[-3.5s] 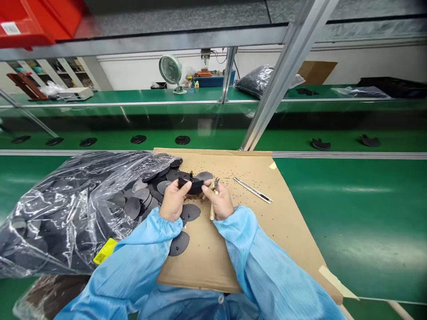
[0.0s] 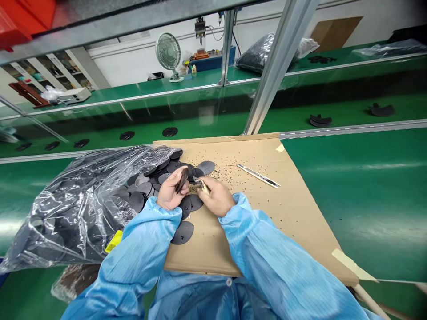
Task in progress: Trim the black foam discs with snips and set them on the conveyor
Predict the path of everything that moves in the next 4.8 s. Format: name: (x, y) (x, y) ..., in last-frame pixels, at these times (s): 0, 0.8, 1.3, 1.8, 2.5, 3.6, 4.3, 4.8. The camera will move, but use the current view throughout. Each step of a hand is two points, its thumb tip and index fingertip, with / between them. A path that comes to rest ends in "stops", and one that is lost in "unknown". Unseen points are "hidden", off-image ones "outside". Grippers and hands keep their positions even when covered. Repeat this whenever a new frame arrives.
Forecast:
metal snips with cream handles: (202, 187) (193, 199) (219, 184) (214, 177) (212, 178) (210, 182) (209, 186) (207, 190)
stack of black foam discs: (183, 180) (181, 168) (186, 172) (189, 177) (194, 181) stops
single dark grey disc: (193, 203) (187, 205) (203, 177) (198, 177) hidden hidden hidden hidden
left hand: (185, 172)/(186, 167) (181, 168)/(178, 169) (191, 175)/(189, 170) (196, 180)/(192, 172) (199, 183)/(197, 175) (195, 179)/(198, 176) (196, 182)/(197, 169) (196, 182)/(197, 170)
right hand: (200, 189)/(194, 186) (199, 203)/(191, 198) (208, 180)/(208, 174) (203, 177)/(206, 177) (201, 179)/(202, 175) (201, 181)/(198, 180) (200, 184)/(198, 182) (199, 187)/(195, 187)

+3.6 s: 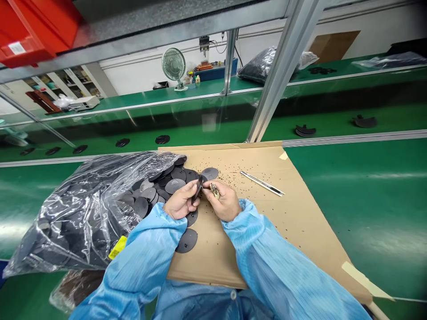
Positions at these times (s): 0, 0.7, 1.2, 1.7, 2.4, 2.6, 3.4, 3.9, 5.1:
metal snips with cream handles: (214, 190) (213, 194) (211, 197) (230, 181) (235, 180) (236, 181) (233, 180) (289, 132) (301, 124)
stack of black foam discs: (197, 188) (198, 187) (198, 188) (183, 156) (201, 138) stops
stack of black foam discs: (305, 132) (305, 132) (305, 132) (305, 132) (305, 132) (305, 132) (305, 132) (284, 130) (300, 121)
single dark grey disc: (209, 173) (209, 173) (209, 173) (209, 173) (209, 173) (209, 173) (202, 175) (209, 185) (211, 189)
left hand: (199, 186)/(202, 183) (200, 189)/(201, 176) (200, 190)/(201, 177) (191, 151)/(185, 144) (202, 185)/(201, 176) (202, 190)/(201, 180) (205, 177)/(204, 174) (203, 191)/(211, 183) (206, 185)/(209, 180)
right hand: (205, 189)/(202, 187) (204, 191)/(202, 190) (203, 195)/(199, 195) (220, 178)/(219, 177) (226, 174)/(225, 175) (226, 175)/(229, 173) (226, 176)/(229, 170) (281, 138)/(285, 132) (290, 128)/(301, 122)

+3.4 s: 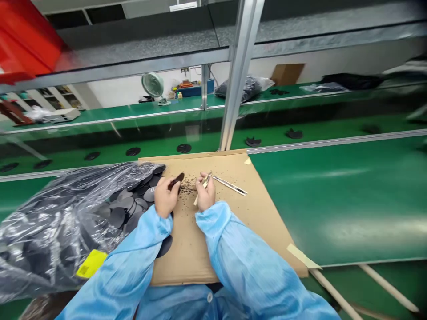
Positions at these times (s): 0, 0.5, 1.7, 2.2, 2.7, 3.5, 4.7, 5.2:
metal snips with cream handles: (204, 183) (249, 142) (260, 135) (190, 190) (190, 194) (202, 188) (193, 190) (193, 190)
stack of black foam discs: (253, 141) (245, 140) (258, 133) (179, 183) (178, 183) (172, 185) stops
single dark grey disc: (177, 180) (184, 189) (183, 190) hidden hidden (175, 194) stops
left hand: (179, 182)/(179, 179) (180, 196)/(187, 188) (180, 190)/(184, 185) (176, 182)/(181, 178) (182, 186)/(184, 177) (173, 179)/(174, 180) (171, 178)/(173, 174) (171, 178)/(172, 174)
right hand: (197, 180)/(201, 175) (244, 146)/(247, 142) (252, 138)/(260, 134) (180, 194)/(184, 177) (182, 198)/(183, 177) (192, 186)/(197, 174) (189, 192)/(188, 181) (193, 193)/(188, 183)

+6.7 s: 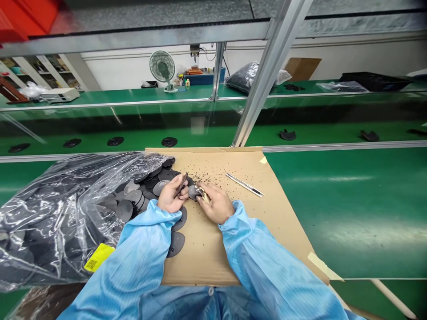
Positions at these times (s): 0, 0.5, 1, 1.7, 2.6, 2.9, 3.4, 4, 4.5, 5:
metal snips with cream handles: (202, 194) (197, 196) (198, 197) (193, 194) (220, 186) (219, 183) (217, 182) (217, 184) (212, 188) (212, 187)
stack of black foam discs: (181, 185) (186, 189) (188, 190) (182, 172) (195, 183) (194, 182) (194, 183) (198, 185) (193, 182) (193, 183)
single dark grey disc: (193, 192) hidden hidden hidden (204, 185) hidden hidden hidden hidden hidden
left hand: (186, 176)/(185, 176) (191, 179)/(191, 179) (192, 180)/(192, 179) (182, 173)/(176, 169) (200, 187)/(194, 176) (198, 185)/(192, 175) (198, 184)/(193, 177) (202, 187)/(198, 180) (195, 181)/(191, 176) (196, 181)/(193, 180)
right hand: (199, 197)/(195, 185) (198, 201)/(193, 189) (203, 201)/(193, 191) (197, 198)/(189, 192) (209, 182)/(211, 178) (207, 182)/(210, 180) (203, 184)/(207, 179) (202, 186)/(206, 181) (201, 188)/(201, 181) (200, 189)/(200, 185)

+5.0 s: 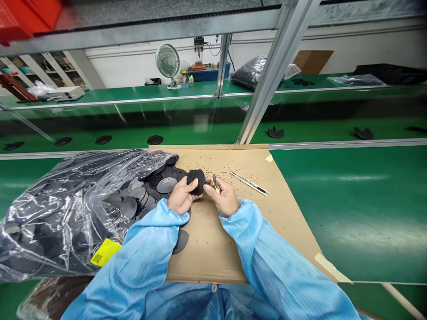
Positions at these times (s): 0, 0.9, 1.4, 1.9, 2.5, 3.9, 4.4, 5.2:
metal snips with cream handles: (216, 185) (222, 189) (221, 189) (221, 188) (223, 189) (235, 184) (232, 182) (228, 180)
stack of black foam discs: (196, 181) (195, 184) (199, 190) (201, 191) (196, 184) (174, 137) stops
stack of black foam discs: (276, 133) (276, 133) (276, 133) (276, 133) (276, 133) (276, 133) (267, 134) (209, 154)
left hand: (200, 179)/(196, 178) (199, 186)/(193, 186) (200, 190)/(200, 192) (200, 192)/(200, 193) (201, 190)/(191, 187) (240, 142)/(242, 138) (267, 135)/(257, 127) (216, 155)/(209, 147)
right hand: (204, 187)/(204, 183) (212, 179)/(208, 178) (211, 184)/(208, 180) (211, 185)/(209, 181) (214, 181)/(208, 178) (230, 174)/(230, 172) unknown

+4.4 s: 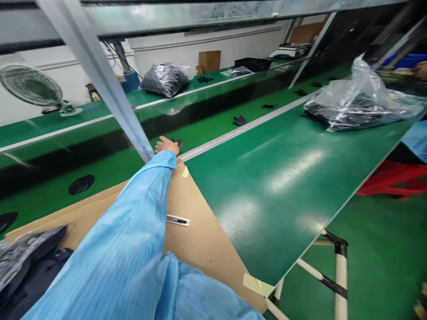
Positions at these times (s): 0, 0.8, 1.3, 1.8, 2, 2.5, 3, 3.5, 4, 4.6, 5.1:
metal snips with cream handles: (135, 237) (128, 238) (90, 278) (90, 279) (95, 275) (97, 270) (92, 284) (86, 293) (89, 293) outside (95, 273)
stack of black foam discs: (177, 144) (37, 253) (35, 298) (38, 297) (38, 299) (35, 292) (39, 305) (41, 318) (50, 314) (27, 287) (27, 290)
single dark grey disc: outside outside outside outside outside outside outside outside outside outside (57, 281)
left hand: (179, 145)/(167, 139) (47, 250)/(47, 232) (28, 307)/(38, 292) (32, 308)/(44, 294) (33, 308)/(43, 297) (27, 305)/(38, 285) (29, 302)/(49, 272) (39, 304)/(64, 274) (46, 299)/(69, 272) (9, 301)/(13, 292) (30, 297)/(41, 281)

